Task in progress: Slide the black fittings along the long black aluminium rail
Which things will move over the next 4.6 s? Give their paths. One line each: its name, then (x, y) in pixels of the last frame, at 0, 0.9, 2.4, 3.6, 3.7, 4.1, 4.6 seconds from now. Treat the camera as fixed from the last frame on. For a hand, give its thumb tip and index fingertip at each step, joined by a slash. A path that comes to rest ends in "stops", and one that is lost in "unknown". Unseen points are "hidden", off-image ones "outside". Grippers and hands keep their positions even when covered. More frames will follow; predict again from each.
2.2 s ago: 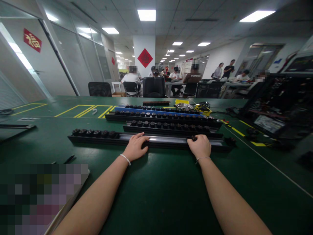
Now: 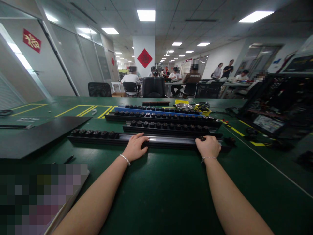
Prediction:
black fitting: (203, 139) (205, 139) (214, 140) (225, 141) (227, 142) (232, 143) hidden
right hand: (199, 139)/(202, 138) (200, 141)/(204, 138) (209, 141)/(213, 140) (219, 141)/(223, 141) unknown

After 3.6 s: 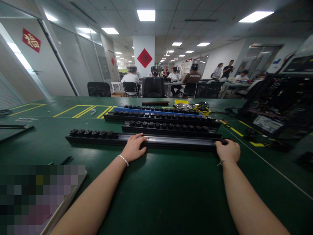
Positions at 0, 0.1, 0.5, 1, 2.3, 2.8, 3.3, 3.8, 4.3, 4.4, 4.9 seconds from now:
black fitting: (224, 142) (226, 142) (231, 143) hidden hidden hidden hidden hidden hidden hidden hidden
black fitting: (114, 136) (114, 136) (114, 136) (114, 136) (113, 133) (114, 134) (115, 134) (119, 135) (120, 135) stops
left hand: (145, 148)/(148, 141) (145, 148)/(148, 141) (145, 148)/(148, 141) (145, 148)/(148, 141) (115, 134)/(109, 130) (117, 134)/(112, 131) (118, 135)/(112, 131) (122, 135)/(117, 132) (124, 135)/(118, 132) (124, 135)/(119, 132) (126, 135)/(121, 132)

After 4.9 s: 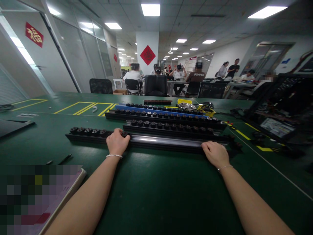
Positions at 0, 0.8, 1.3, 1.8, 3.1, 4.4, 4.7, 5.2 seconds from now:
black fitting: (124, 134) (126, 134) (128, 134) (129, 135) (134, 136) (141, 137) (142, 136) (144, 137)
left hand: (127, 135)/(122, 132) (129, 135)/(124, 132) (132, 135)/(127, 133) (133, 136)/(128, 132) (138, 137)/(133, 137) (140, 138)/(137, 136) (141, 138)/(138, 136) (142, 140)/(140, 137)

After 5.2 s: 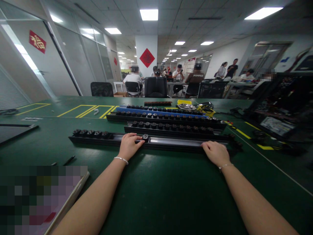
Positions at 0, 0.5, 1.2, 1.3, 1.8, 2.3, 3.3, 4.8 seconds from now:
black fitting: (145, 138) (147, 138) (149, 138) (149, 138) (150, 138) (152, 138) (155, 139) (159, 139)
left hand: (143, 141)/(141, 138) (144, 142)/(143, 140) (145, 144)/(145, 141) (145, 144)/(145, 141) (145, 144)/(147, 141) (147, 146)/(149, 142) (147, 149)/(150, 142) (150, 151)/(153, 141)
right hand: (203, 144)/(202, 149) (203, 144)/(203, 149) (203, 144)/(202, 148) (203, 144)/(202, 148) (203, 144)/(202, 149) (203, 144)/(202, 149) (165, 141)/(166, 138) (158, 140)/(159, 138)

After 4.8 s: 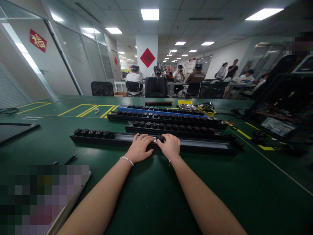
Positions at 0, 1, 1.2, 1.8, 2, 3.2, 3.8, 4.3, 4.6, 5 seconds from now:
black fitting: (160, 139) (163, 139) (164, 139) (167, 139) (169, 139) (175, 140) (177, 140) (179, 140) (179, 140) (183, 140)
right hand: (159, 140)/(161, 138) (161, 140)/(163, 139) (163, 140)/(164, 139) (166, 140)/(167, 139) (168, 140)/(168, 139) (173, 140)/(174, 139) (175, 140)/(176, 139) (177, 141)/(178, 139) (178, 141)/(179, 139) (181, 141)/(181, 139)

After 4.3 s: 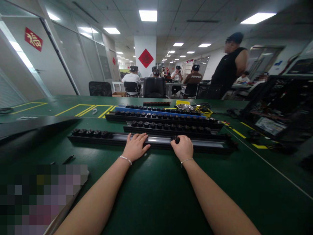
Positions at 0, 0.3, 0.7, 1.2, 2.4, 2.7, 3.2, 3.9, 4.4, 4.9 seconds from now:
black fitting: (177, 140) (177, 139) (180, 139) (182, 140) (185, 140) (186, 140) (188, 139) (188, 140) (189, 140) (192, 139)
right hand: (175, 140)/(176, 138) (175, 140)/(177, 138) (178, 140)/(179, 138) (180, 140)/(181, 139) (181, 140)/(186, 140) (183, 140)/(187, 140) (185, 140)/(188, 141) (185, 140)/(188, 141) (186, 140)/(189, 141) (188, 140)/(191, 141)

